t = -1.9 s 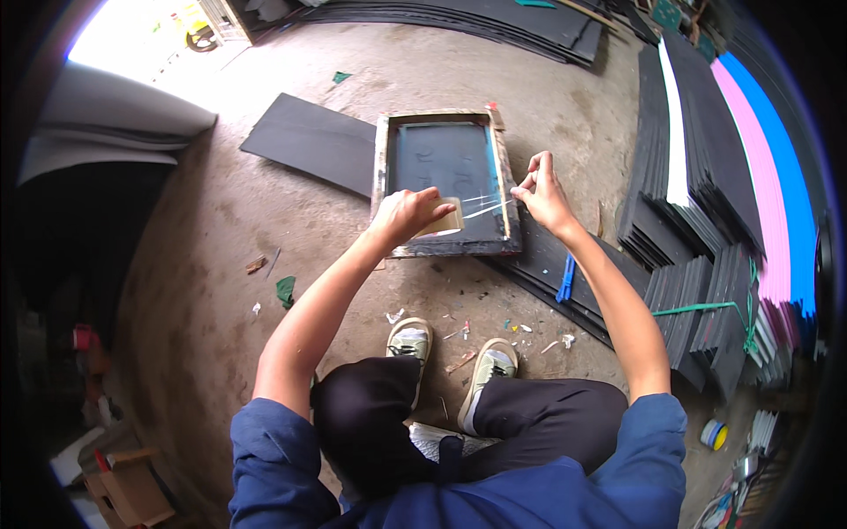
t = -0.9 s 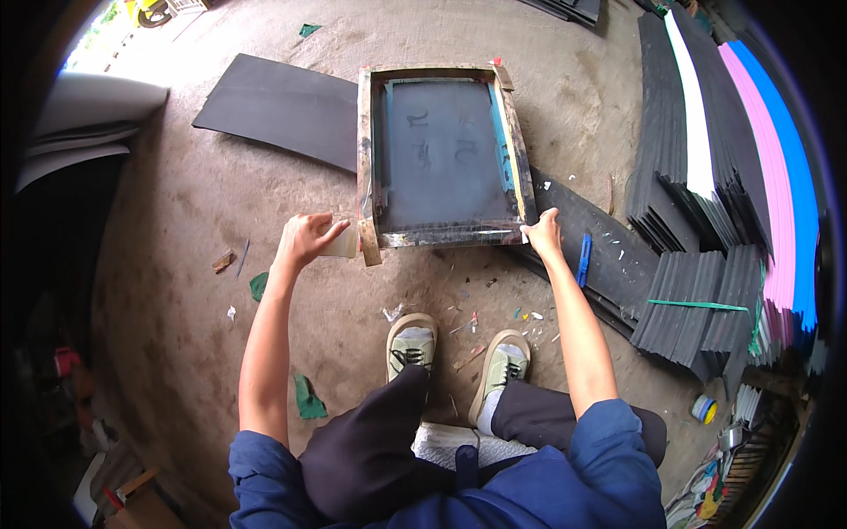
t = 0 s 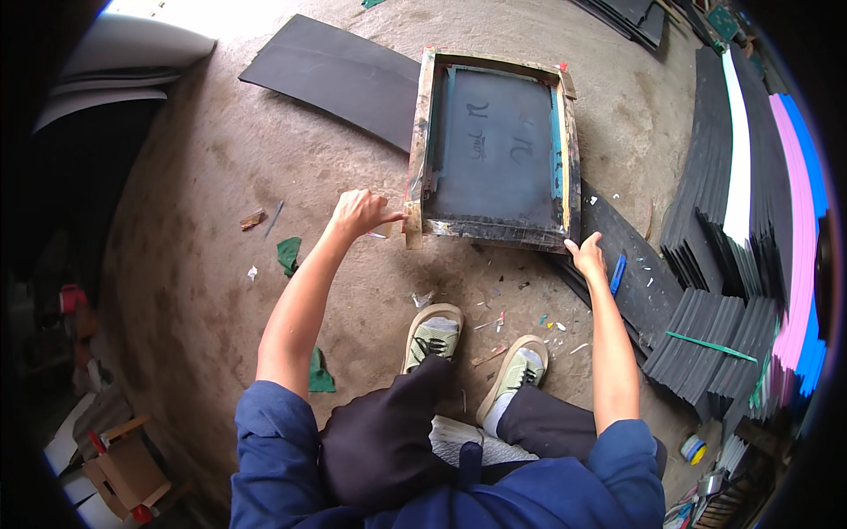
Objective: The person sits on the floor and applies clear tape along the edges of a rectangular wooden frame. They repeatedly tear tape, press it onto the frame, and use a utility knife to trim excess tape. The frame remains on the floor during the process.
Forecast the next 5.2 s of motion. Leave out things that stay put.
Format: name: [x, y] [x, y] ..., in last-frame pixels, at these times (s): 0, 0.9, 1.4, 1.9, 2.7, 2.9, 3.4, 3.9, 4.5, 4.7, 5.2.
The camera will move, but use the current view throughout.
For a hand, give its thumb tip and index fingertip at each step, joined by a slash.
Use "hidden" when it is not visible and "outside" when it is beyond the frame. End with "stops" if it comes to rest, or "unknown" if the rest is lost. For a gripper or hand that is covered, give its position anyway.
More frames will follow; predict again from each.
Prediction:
roll of clear tape: [376, 224] [422, 230] hidden hidden hidden [420, 232] [417, 222] [416, 231] [379, 229] [382, 223] [498, 190]
blue utility knife: [618, 272] [618, 272] [615, 272] [462, 232] [471, 285] [493, 253] [504, 223] [469, 201] [452, 199] [446, 200] [570, 199]
left hand: [403, 216]/[374, 215] [442, 224]/[416, 215] [423, 217]/[403, 207] [436, 223]/[422, 218] [450, 223]/[432, 217] [433, 237]/[416, 223] [429, 232]/[415, 218] [426, 225]/[408, 225] [380, 222]/[365, 230] [385, 214]/[368, 224] [487, 208]/[486, 182]
right hand: [567, 241]/[588, 236] [589, 237]/[602, 235] [602, 268]/[614, 260] [457, 241]/[467, 237] [471, 288]/[481, 290] [490, 262]/[501, 264] [488, 233]/[506, 227] [458, 218]/[465, 203] [454, 214]/[458, 199] [453, 215]/[455, 198] [560, 192]/[562, 182]

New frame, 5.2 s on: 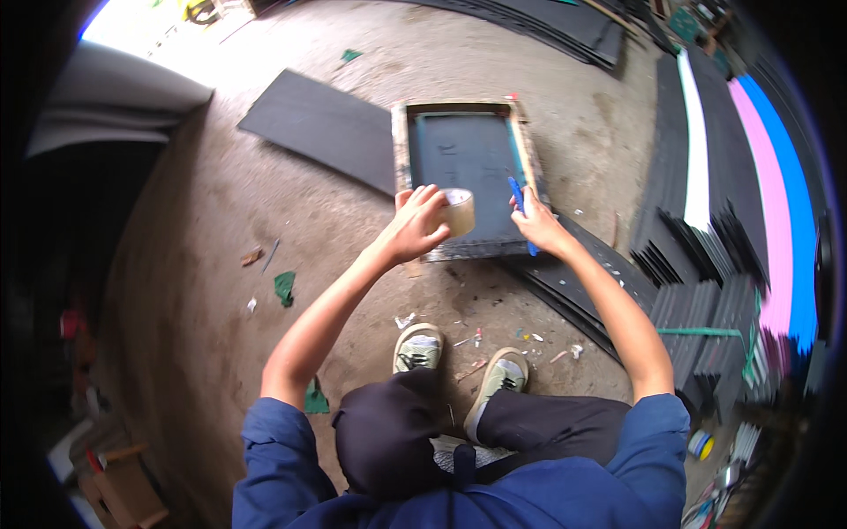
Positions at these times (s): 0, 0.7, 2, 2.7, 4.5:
roll of clear tape: [454, 212] [594, 273] [586, 274] stops
blue utility knife: [523, 214] [596, 292] hidden [598, 310] [598, 310]
strip of clear tape: [479, 247] [479, 247] [484, 250] [532, 209] [478, 245]
left hand: [449, 229]/[446, 207] [573, 293]/[582, 285] [420, 249]/[418, 243] [407, 196]/[399, 183] [413, 245]/[413, 237]
right hand: [517, 211]/[519, 202] [589, 298]/[604, 287] [547, 249]/[549, 246] [635, 201]/[638, 190] [541, 242]/[543, 238]

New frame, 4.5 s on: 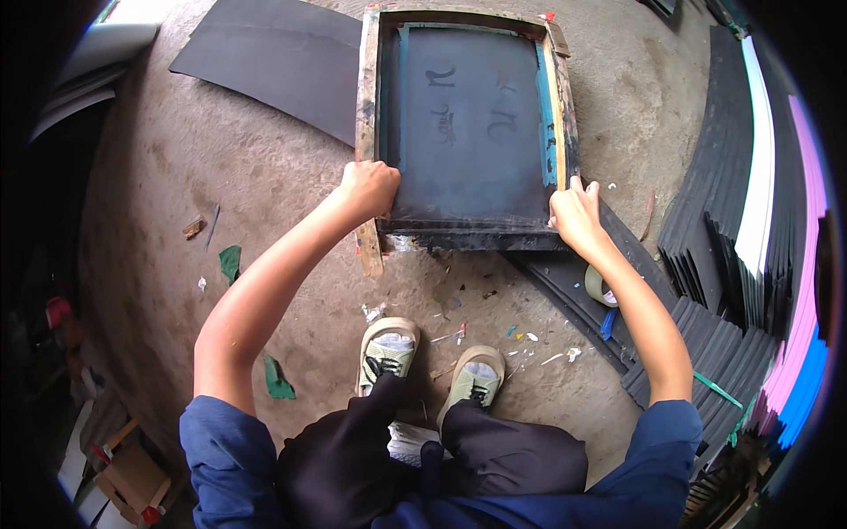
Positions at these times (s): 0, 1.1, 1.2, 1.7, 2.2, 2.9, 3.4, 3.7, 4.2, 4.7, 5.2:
left hand: [380, 212]/[381, 200] [379, 223]/[379, 198] [380, 220]/[383, 184] [382, 264]/[385, 189] [374, 231]/[379, 211] [370, 230]/[375, 211] [404, 261]/[433, 178] [370, 235]/[408, 185] [372, 227]/[383, 195] [365, 212]/[365, 203] [358, 233]/[367, 223]
right hand: [556, 219]/[560, 215] [553, 228]/[553, 211] [554, 224]/[548, 200] [552, 254]/[548, 211] [554, 234]/[554, 225] [573, 220]/[565, 212] [444, 239]/[447, 216] [528, 253]/[520, 215] [558, 237]/[560, 214] [562, 230]/[565, 224] [551, 246]/[546, 237]

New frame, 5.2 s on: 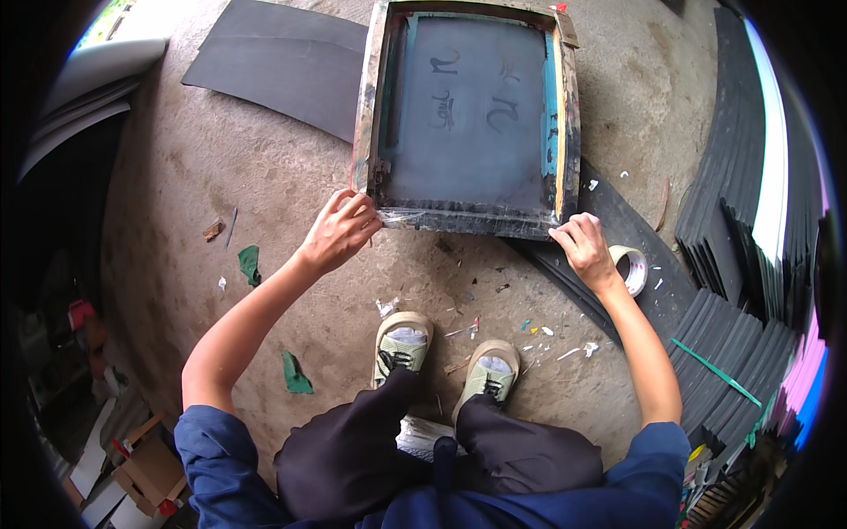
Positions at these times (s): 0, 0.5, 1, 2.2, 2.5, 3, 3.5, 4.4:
wooden screen-printing frame: [468, 115] [468, 115] [468, 115] [468, 115] [468, 115] [468, 115] [471, 112] [402, 86]
left hand: [369, 231]/[377, 221] [374, 257]/[375, 227] [367, 259]/[376, 224] [378, 253]/[381, 229] [372, 252]/[379, 230] [373, 211]/[364, 194] [401, 234]/[405, 202] [437, 110]/[315, 140]
right hand: [562, 239]/[557, 231] [513, 244]/[498, 219] [481, 258]/[472, 221] [441, 217]/[447, 214] [407, 218]/[411, 213] [397, 229]/[382, 206] [543, 233]/[535, 209] [477, 177]/[488, 141]

